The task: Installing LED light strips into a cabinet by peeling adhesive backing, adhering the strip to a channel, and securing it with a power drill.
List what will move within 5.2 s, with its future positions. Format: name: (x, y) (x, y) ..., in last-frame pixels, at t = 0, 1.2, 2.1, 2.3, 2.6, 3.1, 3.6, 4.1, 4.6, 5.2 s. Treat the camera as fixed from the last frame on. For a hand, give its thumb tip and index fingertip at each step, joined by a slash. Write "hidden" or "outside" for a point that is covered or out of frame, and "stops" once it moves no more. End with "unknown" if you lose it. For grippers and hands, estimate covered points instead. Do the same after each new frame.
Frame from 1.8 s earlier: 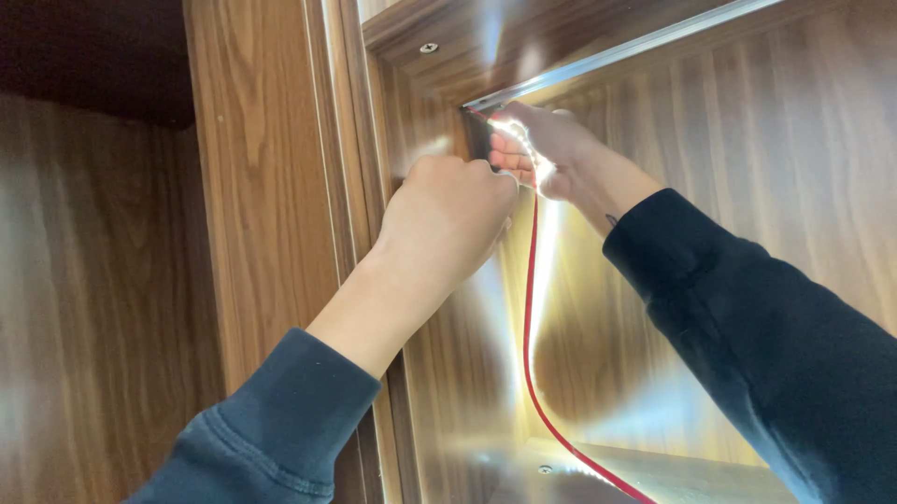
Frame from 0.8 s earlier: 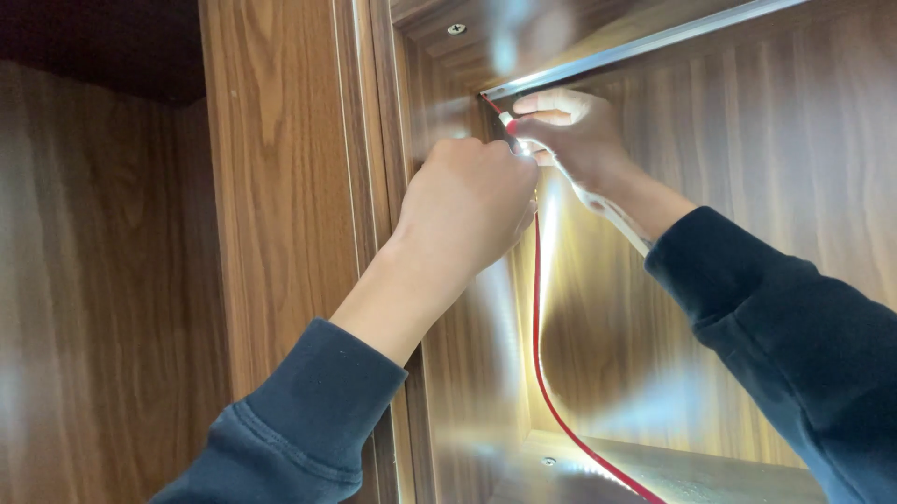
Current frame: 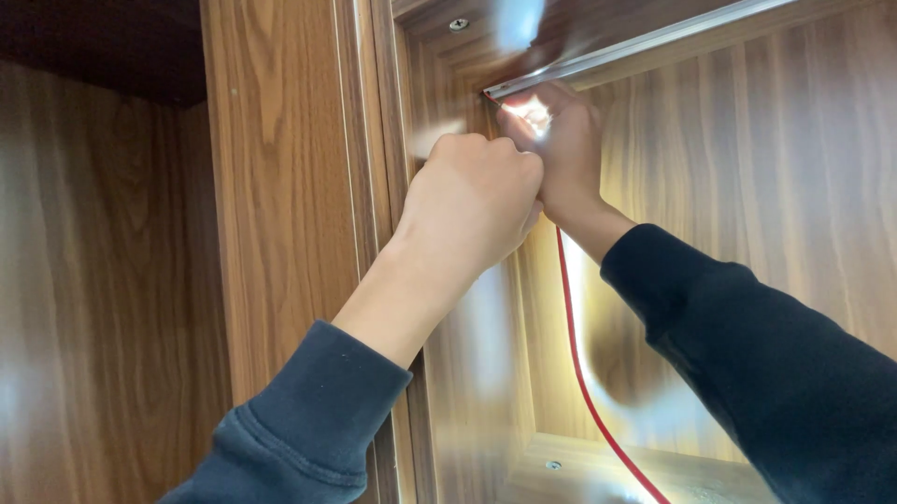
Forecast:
LED light strip with red backing: (572, 336) (530, 335) (539, 337) (540, 339) (532, 338) (531, 335) (585, 333) (592, 334) (612, 334) (605, 320)
left hand: (514, 191)/(498, 214) (506, 203)/(509, 215) (511, 200)/(506, 208) (513, 201)/(507, 208) (514, 201)/(508, 209) (511, 195)/(507, 204) (516, 193)/(506, 201) (509, 212)/(492, 212) (535, 209)/(495, 200) (540, 201)/(498, 202)
right hand: (506, 109)/(514, 121) (489, 101)/(489, 104) (495, 111)/(508, 110) (500, 114)/(507, 118) (494, 102)/(499, 111) (491, 99)/(496, 107) (496, 133)/(527, 116) (492, 131)/(514, 133) (516, 117)/(526, 145) (506, 115)/(518, 124)

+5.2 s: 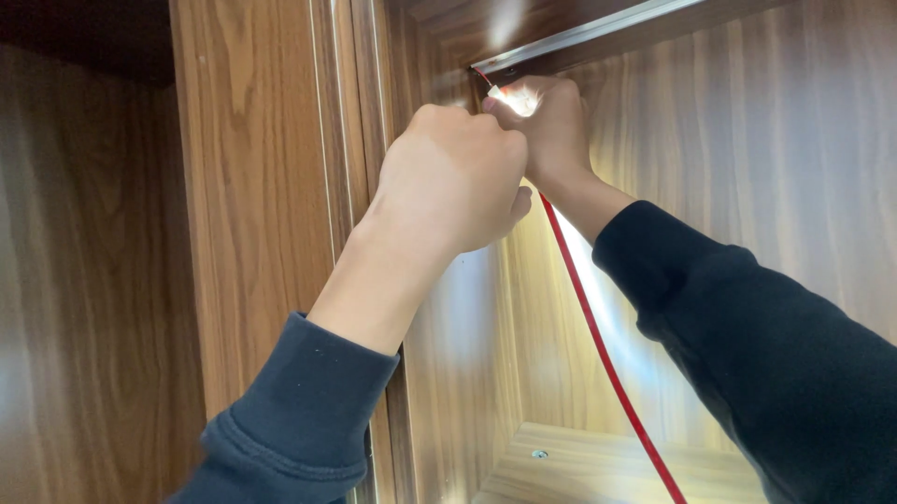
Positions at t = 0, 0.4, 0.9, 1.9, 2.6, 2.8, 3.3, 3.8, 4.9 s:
LED light strip with red backing: (587, 311) (590, 309) (563, 328) (547, 324) (574, 349) (577, 349) (535, 342) (493, 330) (485, 343)
left hand: (521, 188)/(478, 189) (513, 184)/(482, 184) (465, 182)/(458, 158) (451, 117)/(429, 140) (451, 110)/(424, 131) (458, 109)/(425, 123) (451, 115)/(409, 129) (452, 113)/(414, 130) (418, 95)/(431, 100)
right hand: (489, 101)/(501, 111) (495, 72)/(498, 104) (469, 88)/(464, 102) (469, 101)/(465, 103) (506, 107)/(478, 115) (495, 113)/(475, 123) (475, 109)/(468, 124) (482, 114)/(473, 117) (477, 96)/(476, 107)

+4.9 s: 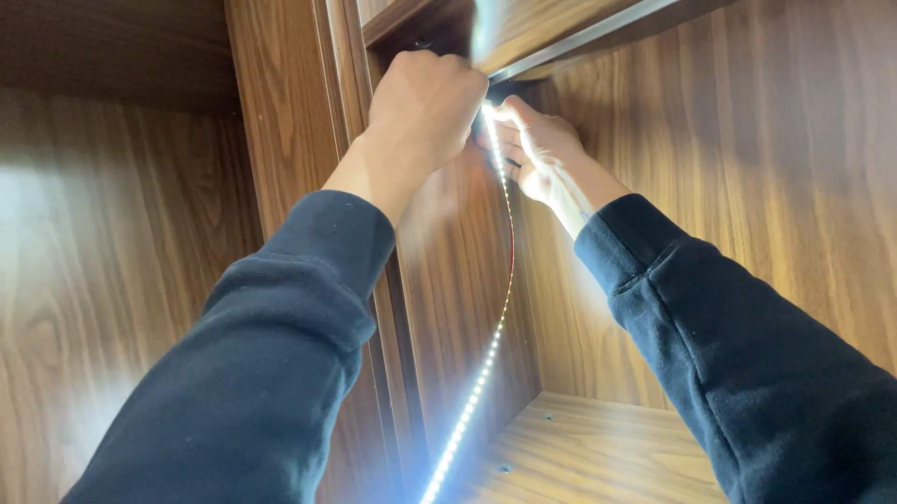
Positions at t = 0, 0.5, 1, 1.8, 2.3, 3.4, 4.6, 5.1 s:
LED light strip with red backing: (502, 319) (510, 310) (495, 314) (482, 309) (460, 346) stops
left hand: (442, 112)/(454, 114) (453, 94)/(467, 97) (464, 99)/(473, 115) (477, 58)/(445, 91) (457, 305)/(461, 289) (419, 129)/outside (340, 28)/outside outside
right hand: (490, 109)/(492, 116) (505, 102)/(499, 105) (486, 103)/(482, 116) (492, 57)/(488, 91) (557, 279)/(599, 260) outside outside (663, 146)/outside

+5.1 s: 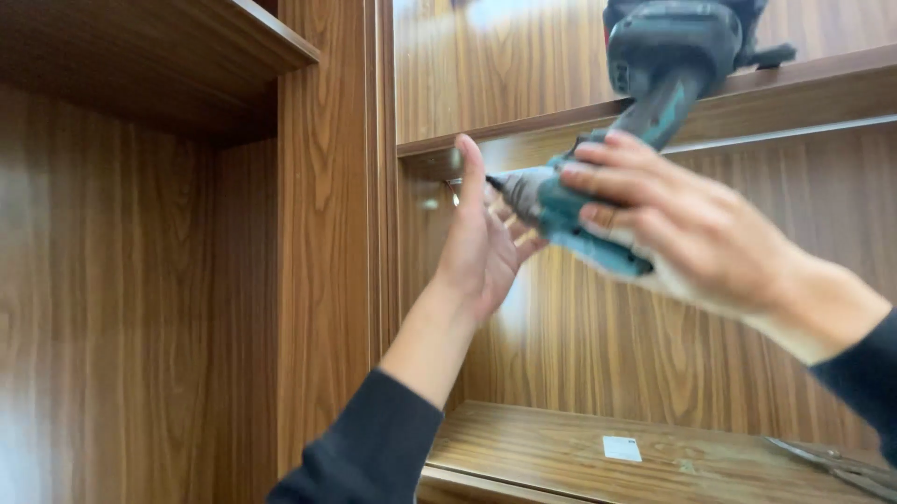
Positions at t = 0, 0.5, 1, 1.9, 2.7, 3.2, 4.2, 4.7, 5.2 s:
teal and black cordless drill: (631, 147) (495, 311) (539, 277) (545, 250) (546, 241) (553, 241) (555, 253) stops
left hand: (466, 151)/(540, 168) (431, 295)/(430, 299) (510, 253)/(493, 259) (437, 188)/(433, 198) (423, 194)/(423, 201) (429, 190)/(428, 198) stops
right hand: (581, 255)/(586, 211) (497, 349)/(460, 305) (530, 296)/(498, 251) (525, 258)/(528, 240) (512, 248)/(526, 227) (524, 250)/(534, 234) (524, 258)/(537, 243) (527, 260)/(536, 243) (540, 263)/(534, 240)

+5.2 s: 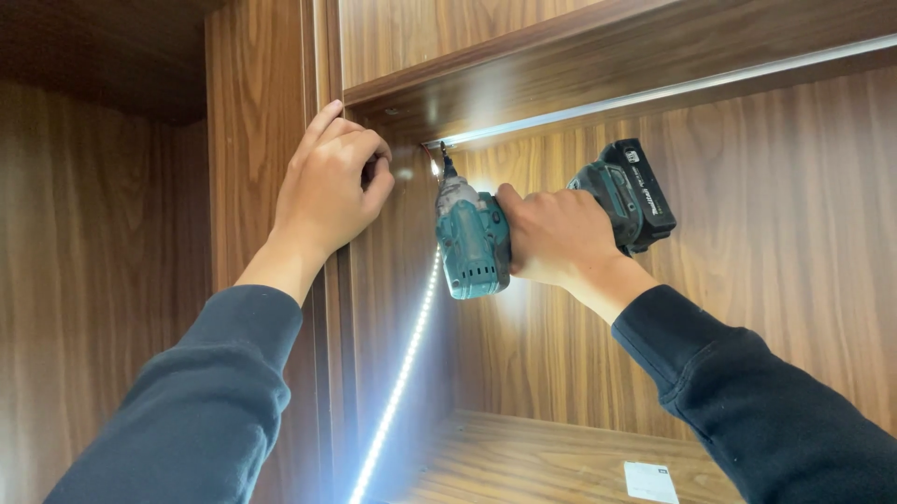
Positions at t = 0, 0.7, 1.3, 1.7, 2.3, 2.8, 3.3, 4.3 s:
left hand: (383, 161)/(382, 163) (383, 162)/(383, 163) (385, 160)/(383, 163) (390, 169)/(387, 168) (391, 176)/(390, 175) (392, 175)/(390, 177) (393, 175)/(390, 178) (436, 275)/(435, 226)
right hand: (522, 245)/(515, 216) (526, 250)/(511, 217) (514, 248)/(499, 204) (512, 253)/(506, 223) (515, 242)/(513, 206) (522, 218)/(522, 200) (507, 230)/(502, 190) (535, 237)/(526, 207)

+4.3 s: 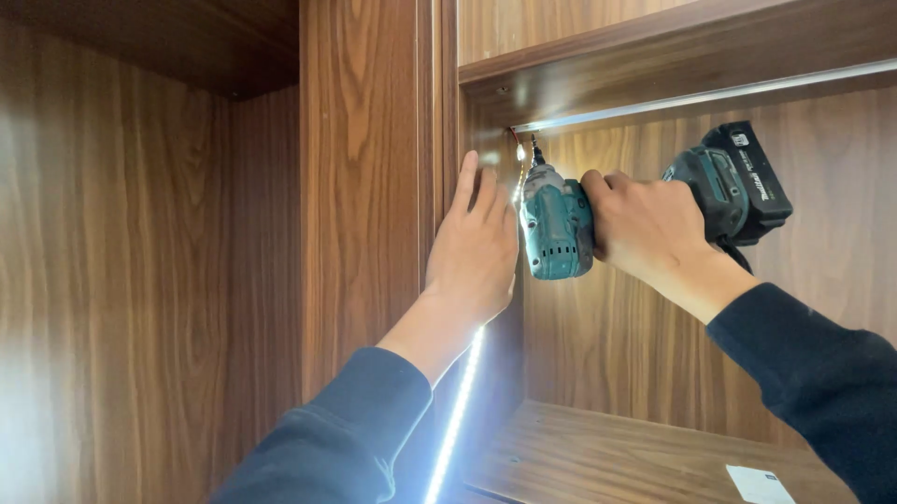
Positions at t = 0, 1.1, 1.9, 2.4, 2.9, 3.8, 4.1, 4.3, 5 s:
LED light strip with red backing: (478, 340) (457, 358) (455, 357) stops
teal and black cordless drill: (631, 210) (616, 189) (611, 195) (605, 200) stops
left hand: (506, 258)/(506, 206) (497, 227)/(485, 199) (512, 261)/(486, 203) (512, 264)/(477, 222) stops
right hand: (609, 223)/(600, 191) (591, 209)/(583, 184) (579, 203)/(574, 190) (577, 204)/(573, 189) stops

